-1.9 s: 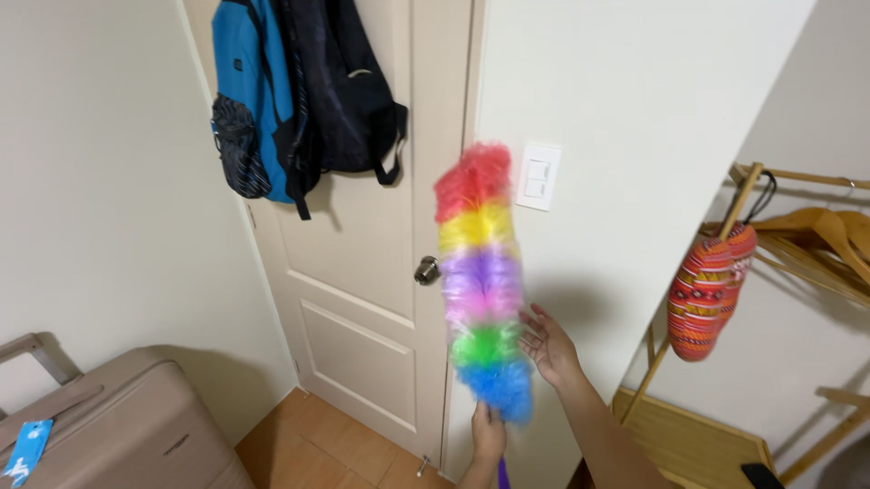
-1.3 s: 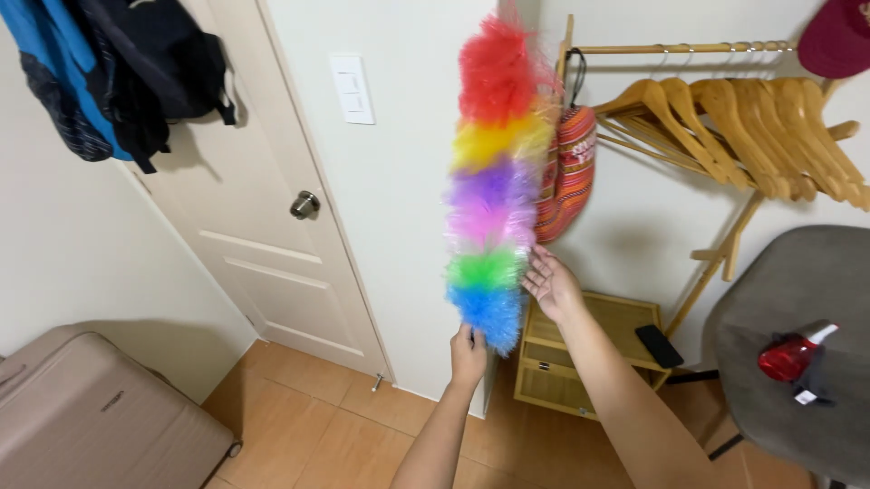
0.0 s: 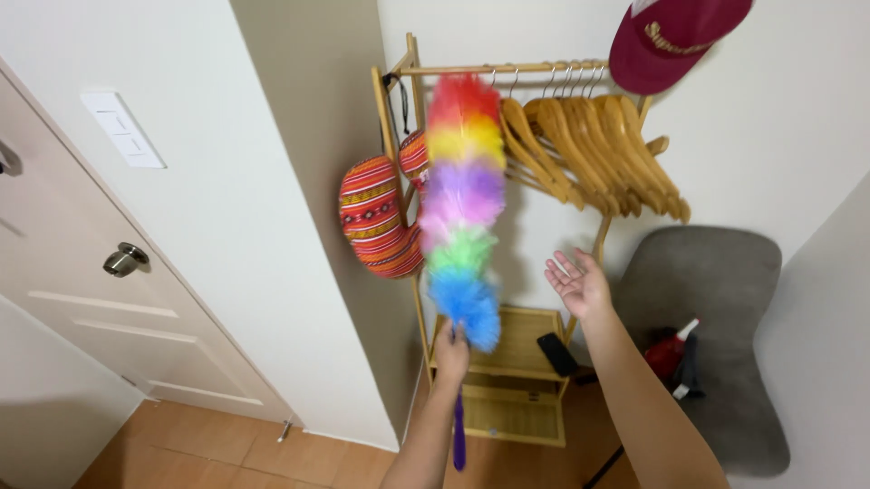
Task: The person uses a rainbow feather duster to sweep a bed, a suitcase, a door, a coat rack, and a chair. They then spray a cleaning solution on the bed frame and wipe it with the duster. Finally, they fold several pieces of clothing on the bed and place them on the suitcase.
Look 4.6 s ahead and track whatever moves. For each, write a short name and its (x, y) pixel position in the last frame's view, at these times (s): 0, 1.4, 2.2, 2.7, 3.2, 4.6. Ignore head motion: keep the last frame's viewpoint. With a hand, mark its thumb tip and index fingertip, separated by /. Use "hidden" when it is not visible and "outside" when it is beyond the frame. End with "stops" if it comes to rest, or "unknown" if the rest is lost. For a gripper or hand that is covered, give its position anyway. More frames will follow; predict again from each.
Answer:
rainbow feather duster: (459, 228) (587, 278) (525, 375) (602, 348) (526, 375) (500, 482)
left hand: (460, 323)/(459, 320) (570, 387)/(567, 387) (528, 485)/(518, 472) (606, 437)/(600, 439) (555, 460)/(548, 455) outside
right hand: (577, 251)/(570, 249) (639, 267)/(640, 258) (667, 242)/(667, 229) (657, 273)/(646, 260) (563, 368)/(552, 365) (571, 452)/(560, 444)

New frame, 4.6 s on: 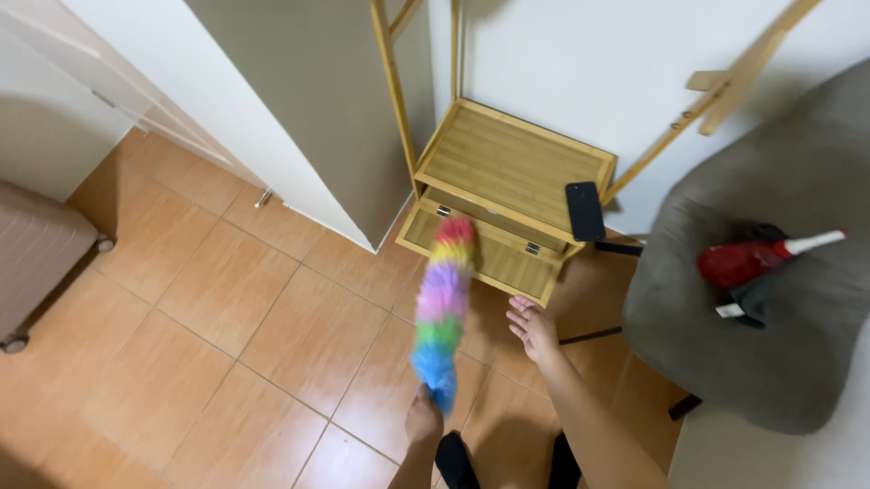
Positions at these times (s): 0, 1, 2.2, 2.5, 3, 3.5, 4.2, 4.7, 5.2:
rainbow feather duster: (440, 310) (683, 382) (730, 279) (772, 298) (814, 417) outside (698, 483) outside outside
red spray bottle: (754, 258) (754, 258) (754, 258) (754, 258) outside outside outside outside outside
dark grey cleaning cloth: (754, 297) (754, 297) (754, 297) (759, 393) outside outside outside outside outside
left hand: (429, 393)/(426, 382) (578, 447)/(579, 434) (577, 350)/(591, 336) (606, 335)/(626, 319) (642, 372)/(660, 367) (631, 435)/(630, 436) (614, 420)/(607, 415) outside outside
right hand: (523, 307)/(516, 297) (786, 437)/(784, 417) (694, 392)/(695, 383) (706, 417)/(709, 408) (792, 472)/outside outside outside outside outside

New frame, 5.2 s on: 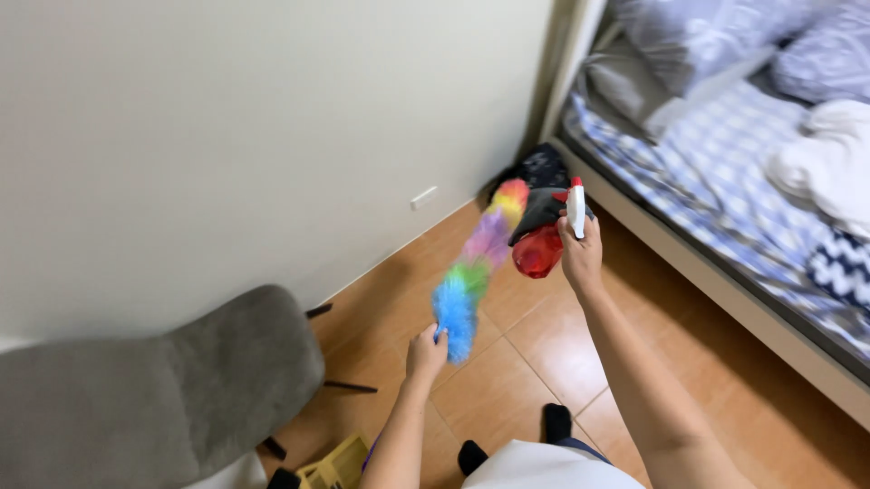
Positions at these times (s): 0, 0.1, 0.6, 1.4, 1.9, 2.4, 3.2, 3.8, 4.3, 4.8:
rainbow feather duster: (480, 258) (514, 252) (705, 277) (751, 139) (747, 69) (775, 40) outside outside outside outside
red spray bottle: (545, 243) (595, 250) (826, 314) (820, 193) (799, 114) (775, 109) outside outside outside outside
dark grey cleaning cloth: (541, 211) (586, 212) (816, 281) (809, 170) (797, 99) (773, 95) (792, 75) stops
left hand: (445, 330)/(442, 334) (479, 329)/(475, 334) (633, 339)/(621, 343) (687, 207)/(676, 213) (693, 131)/(685, 135) (729, 102)/(719, 102) outside outside outside outside
right hand: (562, 218)/(562, 212) (613, 224)/(613, 219) (842, 289)/(837, 283) (828, 181)/(827, 178) (806, 108)/(808, 106) (774, 108)/(786, 99) outside outside outside outside

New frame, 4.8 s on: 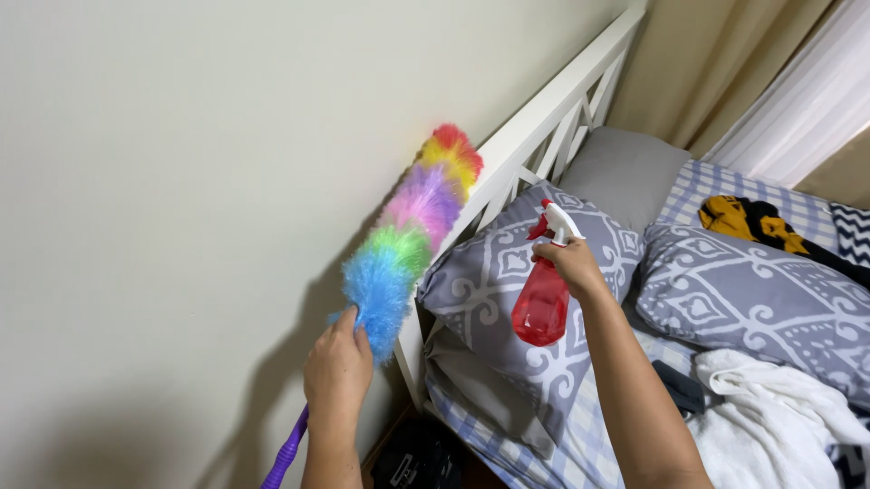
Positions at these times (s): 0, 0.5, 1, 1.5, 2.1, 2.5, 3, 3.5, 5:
rainbow feather duster: (413, 220) (447, 146) (486, 113) (509, 80) (558, 60) (523, 109) (423, 194) (483, 302) outside
red spray bottle: (544, 291) (544, 225) (546, 189) (568, 161) (574, 169) (571, 204) (525, 291) (558, 421) outside
left hand: (357, 330)/(351, 311) (402, 234)/(396, 221) (444, 183)/(442, 175) (473, 147)/(469, 141) (517, 120)/(513, 114) (486, 173)/(484, 168) (382, 294)/(376, 281) (399, 416)/(391, 394) outside
right hand: (537, 247)/(538, 237) (536, 187)/(535, 183) (542, 151)/(544, 152) (572, 124)/(572, 124) (577, 128)/(578, 131) (568, 161)/(569, 160) (513, 248)/(518, 236) (555, 367)/(559, 365) outside

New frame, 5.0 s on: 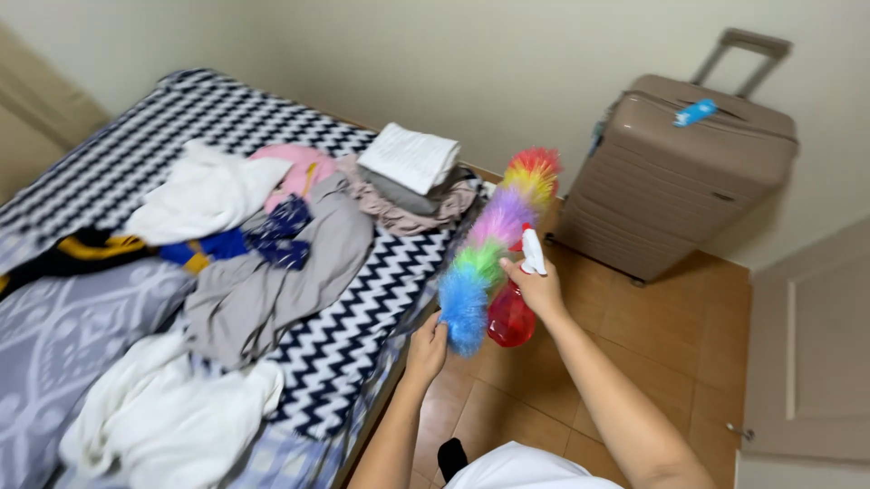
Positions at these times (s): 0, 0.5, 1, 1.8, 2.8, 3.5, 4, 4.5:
rainbow feather duster: (495, 232) (559, 177) (518, 115) (391, 61) (298, 65) (226, 89) (203, 114) (197, 138)
red spray bottle: (515, 302) (620, 194) (608, 111) outside outside outside outside (180, 0)
left hand: (443, 323)/(447, 313) (528, 234)/(533, 229) (538, 161)/(519, 148) (451, 57)/(441, 61) (381, 38)/(374, 39) (293, 44)/(281, 52) (255, 57)/(246, 66) (234, 81)/(227, 89)
right hand: (504, 262)/(514, 273) (597, 192)/(614, 179) (576, 137)/(580, 131) (475, 32)/(473, 26) outside (282, 4)/outside (228, 22)/(216, 15) (202, 47)/(188, 41)

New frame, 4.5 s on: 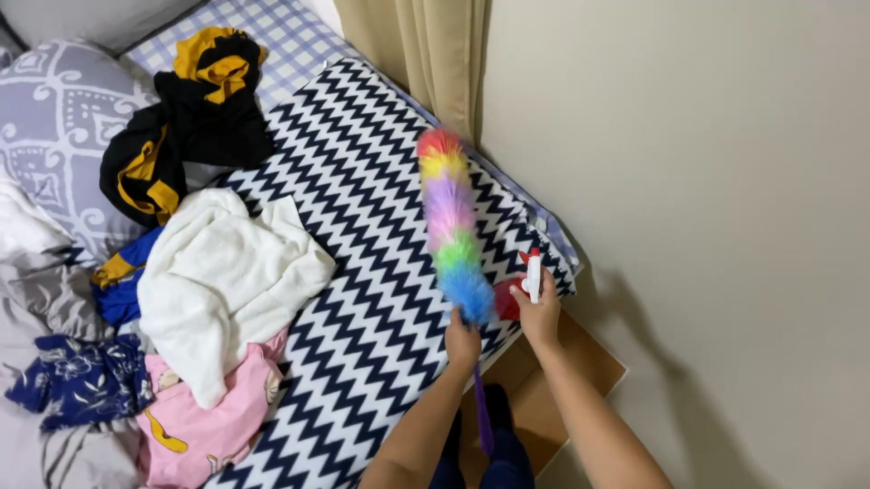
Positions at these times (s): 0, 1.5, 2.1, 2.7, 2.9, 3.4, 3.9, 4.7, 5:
rainbow feather duster: (451, 228) (467, 202) stops
red spray bottle: (514, 293) (483, 320) hidden hidden hidden hidden hidden hidden hidden
left hand: (474, 319)/(460, 303) (252, 431)/(256, 420) outside outside outside outside outside outside outside
right hand: (512, 287)/(535, 263) (291, 394)/(291, 382) outside outside outside outside outside outside outside

